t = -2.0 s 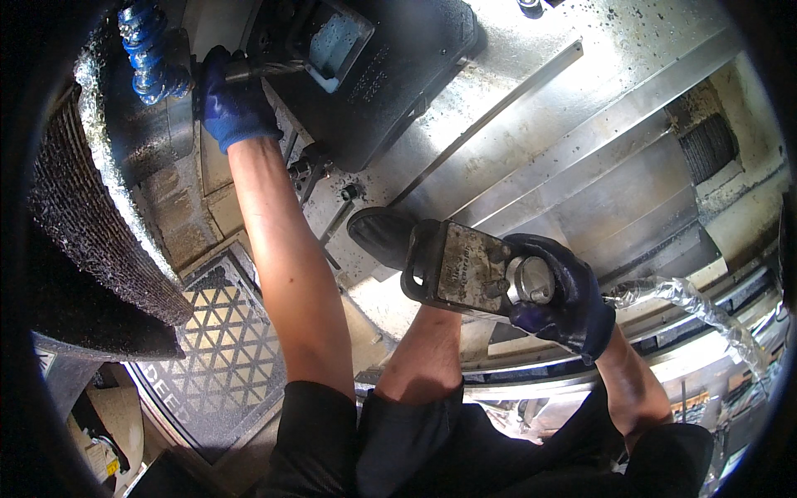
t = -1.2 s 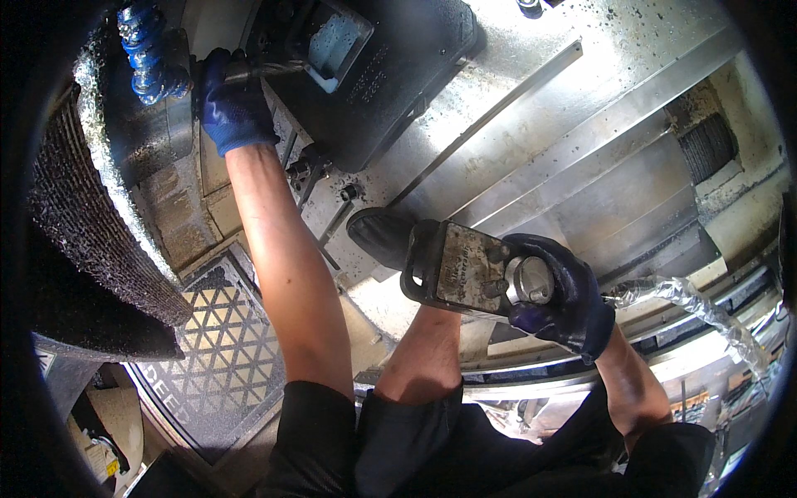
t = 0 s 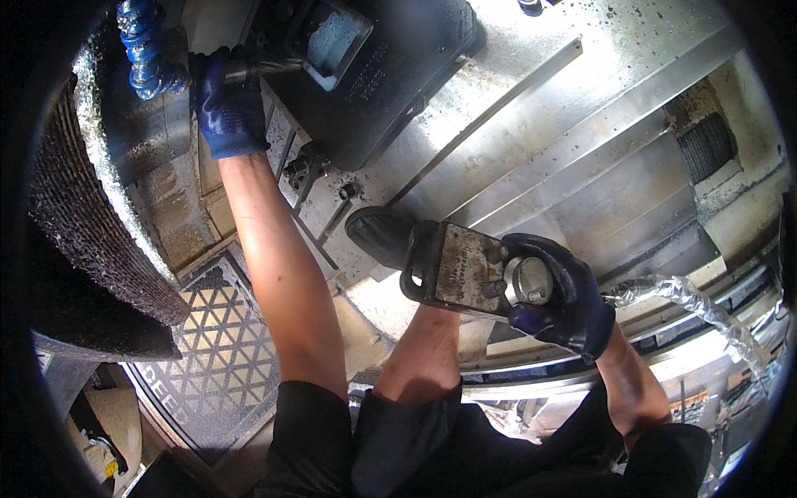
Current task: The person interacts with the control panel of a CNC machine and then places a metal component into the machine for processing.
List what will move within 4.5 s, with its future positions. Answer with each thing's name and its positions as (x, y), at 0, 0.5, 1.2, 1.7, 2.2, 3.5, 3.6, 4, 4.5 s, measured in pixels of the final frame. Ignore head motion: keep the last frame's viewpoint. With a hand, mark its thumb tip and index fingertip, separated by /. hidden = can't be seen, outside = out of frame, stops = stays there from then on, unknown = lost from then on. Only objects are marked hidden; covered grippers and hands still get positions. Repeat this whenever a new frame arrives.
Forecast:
handheld CNC jog pendant with dial: (481, 271) (480, 271) (484, 272) (484, 275) (489, 276) (601, 452) (604, 496) hidden hidden
spindle tool holder with end mill: (253, 68) (252, 70) (250, 71) (252, 70) (249, 73) (248, 91) stops
left hand: (215, 65)/(203, 53) (212, 64)/(211, 53) (212, 69)/(209, 58) (212, 56)/(208, 50) (210, 68)/(209, 55) (387, 392)/(390, 275) outside unknown
right hand: (508, 321)/(517, 239) (507, 321)/(516, 240) (510, 323)/(520, 239) (509, 325)/(520, 244) (515, 322)/(524, 245) (600, 487)/(636, 416) outside/(645, 457) unknown

